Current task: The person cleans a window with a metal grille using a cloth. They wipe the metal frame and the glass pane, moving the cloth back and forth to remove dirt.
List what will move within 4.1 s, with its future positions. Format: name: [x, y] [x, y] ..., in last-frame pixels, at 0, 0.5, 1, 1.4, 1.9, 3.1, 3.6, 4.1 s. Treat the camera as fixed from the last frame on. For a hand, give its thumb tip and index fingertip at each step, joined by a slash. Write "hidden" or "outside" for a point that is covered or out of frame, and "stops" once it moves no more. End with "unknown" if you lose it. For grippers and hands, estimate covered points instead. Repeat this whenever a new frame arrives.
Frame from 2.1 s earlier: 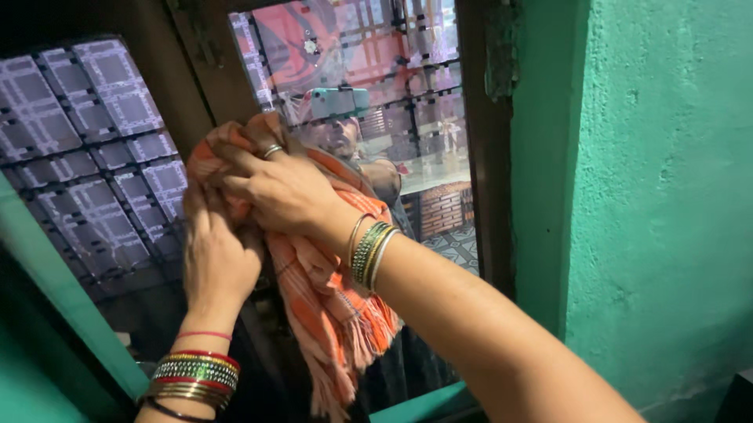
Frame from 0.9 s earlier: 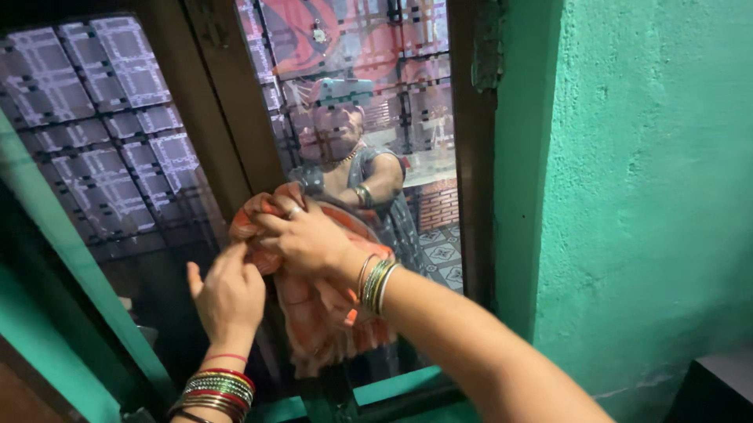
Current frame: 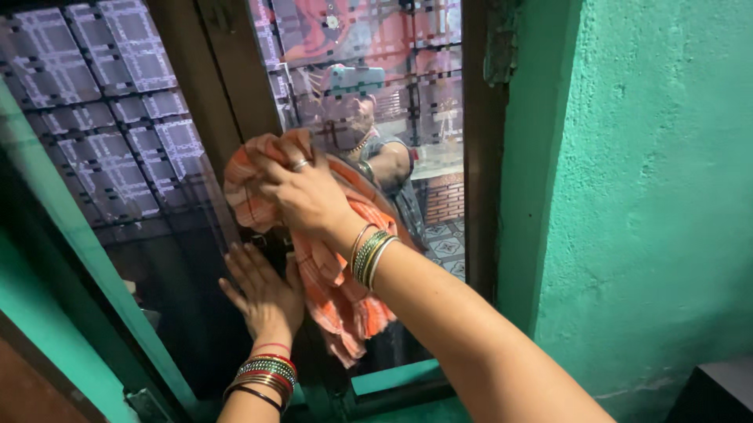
orange checked cloth: [315, 235] [324, 216] [325, 243] [302, 255] [313, 252] [361, 177] [349, 197] [343, 198]
left hand: [292, 259]/[244, 243] [262, 258]/[263, 211] [266, 258]/[245, 203] [254, 266]/[225, 218] [269, 263]/[228, 215] [321, 221]/[279, 167] [305, 201]/[298, 164] [271, 178]/[269, 179]
right hand: [278, 212]/[255, 191] [280, 188]/[263, 175] [282, 226]/[268, 214] [261, 242]/[245, 227] [268, 235]/[245, 220] [323, 193]/[312, 140] [308, 193]/[312, 137] [310, 188]/[313, 132]

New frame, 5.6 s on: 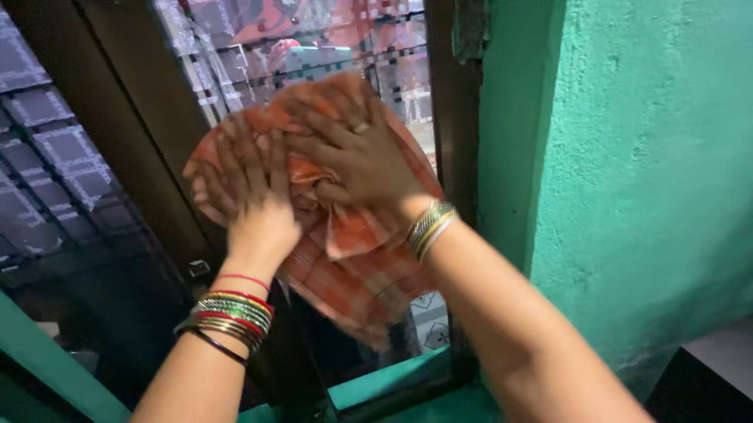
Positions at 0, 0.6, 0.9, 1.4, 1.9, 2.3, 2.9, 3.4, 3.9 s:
orange checked cloth: [329, 206] [333, 211] [326, 223] [354, 223] [351, 211] [360, 220] [348, 164] [347, 157] [361, 149]
left hand: [314, 202]/[277, 130] [327, 217]/[289, 148] [321, 216]/[312, 152] [329, 205]/[333, 144] [324, 192]/[348, 126] [350, 223]/[396, 150] [334, 142]/[324, 55] [347, 193]/[258, 156] [351, 187]/[302, 94]
right hand: [309, 182]/[282, 132] [334, 202]/[301, 153] [334, 202]/[330, 153] [363, 196]/[352, 150] [372, 180]/[382, 145] [375, 211]/[393, 167] [335, 124]/[358, 73] [309, 180]/[293, 145] [339, 144]/[329, 95]

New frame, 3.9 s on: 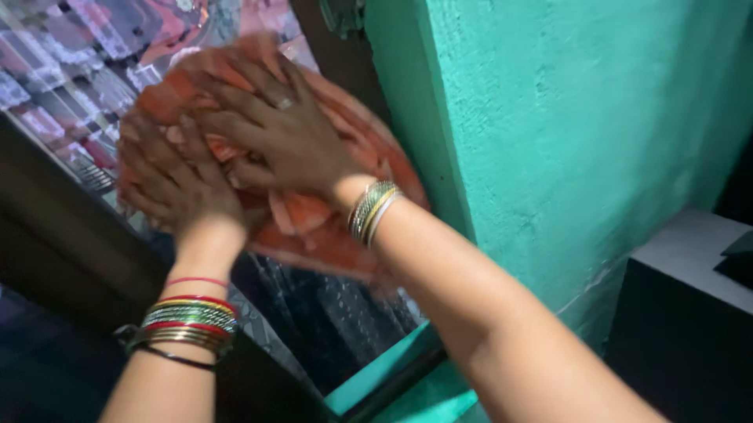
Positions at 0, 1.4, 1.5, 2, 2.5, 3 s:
orange checked cloth: [265, 162] [243, 229] [241, 240] [239, 239] [267, 258] [287, 212]
left hand: [272, 203]/[178, 122] [226, 245]/[214, 163] [221, 243]/[213, 161] [245, 242]/[242, 158] [246, 237]/[265, 173] [250, 194]/[230, 146]
right hand: [236, 165]/[204, 116] [256, 252]/[224, 187] [250, 263]/[221, 194] [262, 252]/[230, 197] [292, 245]/[280, 195] [276, 180]/[261, 134]

